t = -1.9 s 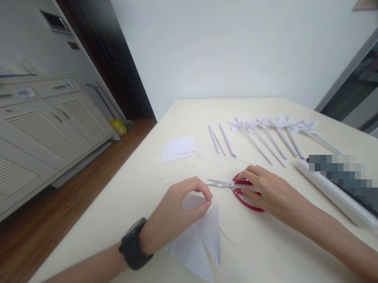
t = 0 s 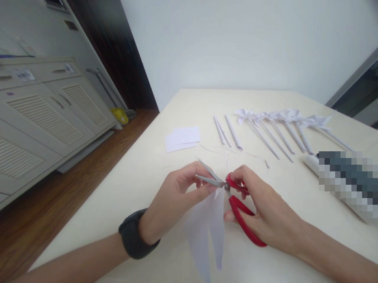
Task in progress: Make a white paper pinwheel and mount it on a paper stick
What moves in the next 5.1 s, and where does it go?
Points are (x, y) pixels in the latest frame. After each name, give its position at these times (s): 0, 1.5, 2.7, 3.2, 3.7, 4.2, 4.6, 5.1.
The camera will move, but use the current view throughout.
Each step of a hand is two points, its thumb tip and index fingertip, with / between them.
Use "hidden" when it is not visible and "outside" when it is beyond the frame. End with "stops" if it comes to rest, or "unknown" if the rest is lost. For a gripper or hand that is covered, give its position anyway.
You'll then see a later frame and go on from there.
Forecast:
white paper square with diagonal cuts: (208, 220) (215, 213) (209, 200) (212, 212) (209, 213) (212, 213) (213, 213) (209, 217)
right hand: (228, 207)/(236, 192) (236, 199)/(237, 185) (228, 205)/(240, 195) (230, 209)/(238, 195) (232, 209)/(239, 195) (233, 209)/(237, 194) (235, 210)/(236, 195) (229, 210)/(242, 200)

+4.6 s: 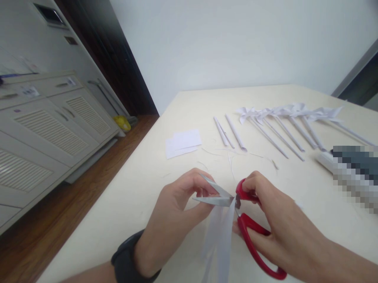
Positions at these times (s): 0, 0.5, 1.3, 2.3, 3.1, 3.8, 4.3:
red-handled scissors: (241, 208) (241, 209) (242, 178) (242, 173) stops
white paper square with diagonal cuts: (219, 231) (215, 238) (227, 237) (238, 244) (233, 229) (232, 219) (229, 209)
left hand: (219, 197)/(217, 198) (219, 195)/(217, 200) (223, 195)/(220, 194) (224, 201)/(227, 190) (228, 215)/(233, 200) (224, 208)/(223, 179) (219, 202)/(222, 180)
right hand: (244, 223)/(245, 205) (238, 222)/(252, 211) (244, 191)/(242, 181) (237, 206)/(232, 205) (248, 203)/(242, 206) (243, 209)/(236, 219) (240, 206)/(236, 202)

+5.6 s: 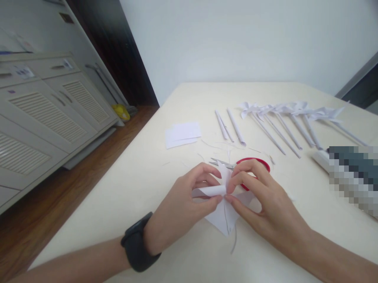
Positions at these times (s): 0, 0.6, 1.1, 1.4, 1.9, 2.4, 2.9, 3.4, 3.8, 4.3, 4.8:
left hand: (221, 195)/(223, 181) (217, 197)/(224, 187) (218, 196)/(219, 190) (221, 197)/(219, 180) (227, 194)/(224, 177) (228, 189)/(227, 167) (230, 192)/(231, 168) (224, 196)/(232, 172) (225, 194)/(229, 173) (227, 196)/(232, 172) (228, 196)/(233, 171)
right hand: (236, 196)/(230, 194) (235, 199)/(227, 193) (233, 196)/(240, 157) (233, 194)/(242, 155) (233, 191)/(240, 158) (235, 196)/(238, 161) (234, 197)/(237, 163) (233, 197)/(234, 164) (234, 196)/(233, 166) stops

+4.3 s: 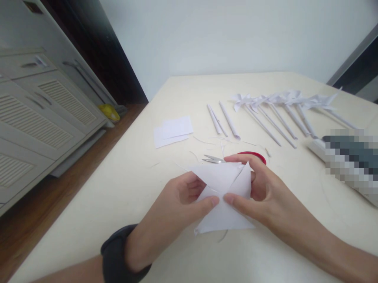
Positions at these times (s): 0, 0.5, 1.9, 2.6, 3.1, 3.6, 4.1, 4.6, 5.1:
white paper square with diagonal cuts: (222, 197) (223, 198) (218, 196) (221, 202) (222, 207) (226, 213) (226, 212) stops
left hand: (221, 198)/(226, 170) (222, 198)/(227, 169) (214, 190)/(218, 184) (219, 194)/(226, 179) (220, 201)/(227, 181) (216, 209)/(225, 206) (224, 206)/(234, 193) (225, 205)/(233, 194) (227, 210)/(233, 193)
right hand: (230, 197)/(228, 163) (230, 199)/(229, 164) (249, 175)/(246, 176) (239, 203)/(236, 203) (243, 176)/(234, 183) (239, 218)/(224, 193) (227, 206)/(228, 196) (226, 205)/(228, 199) (226, 202)/(227, 198)

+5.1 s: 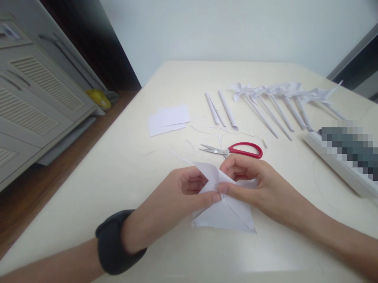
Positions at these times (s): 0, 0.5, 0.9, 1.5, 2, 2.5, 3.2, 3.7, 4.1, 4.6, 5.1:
white paper square with diagonal cuts: (223, 197) (225, 198) (224, 197) (220, 197) (214, 190) (209, 177) (212, 185) (212, 176) (215, 182) (215, 183) (215, 186)
left hand: (223, 197)/(230, 181) (224, 195)/(230, 181) (225, 194)/(228, 189) (217, 195)/(227, 191) (212, 183)/(215, 175) (203, 168)/(209, 152) (207, 178)/(209, 170) (206, 176)/(206, 169) (210, 180)/(213, 170) (212, 181)/(212, 172) (208, 187)/(214, 178)
right hand: (223, 189)/(224, 185) (224, 188)/(228, 186) (224, 191)/(226, 188) (224, 192)/(225, 184) (237, 183)/(228, 169) (247, 194)/(246, 176) (238, 193)/(238, 194) (239, 171)/(242, 177) (228, 180)/(228, 178) (221, 182)/(224, 179) (221, 190)/(231, 190)

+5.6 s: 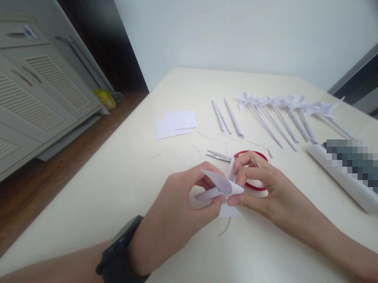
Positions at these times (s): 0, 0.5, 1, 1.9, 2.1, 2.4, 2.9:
white paper square with diagonal cuts: (225, 192) (226, 193) (231, 193) (237, 201) (240, 202) (238, 202) (232, 195)
left hand: (218, 197)/(226, 189) (223, 198)/(231, 190) (228, 198)/(230, 185) (237, 204)/(235, 185) (241, 208)/(237, 185) (238, 204)/(235, 186) (227, 196)/(229, 183)
right hand: (228, 201)/(241, 200) (227, 201)/(239, 197) (234, 202)/(229, 158) (238, 211)/(230, 159) (238, 212)/(230, 160) (234, 213)/(227, 159) (239, 203)/(230, 158)

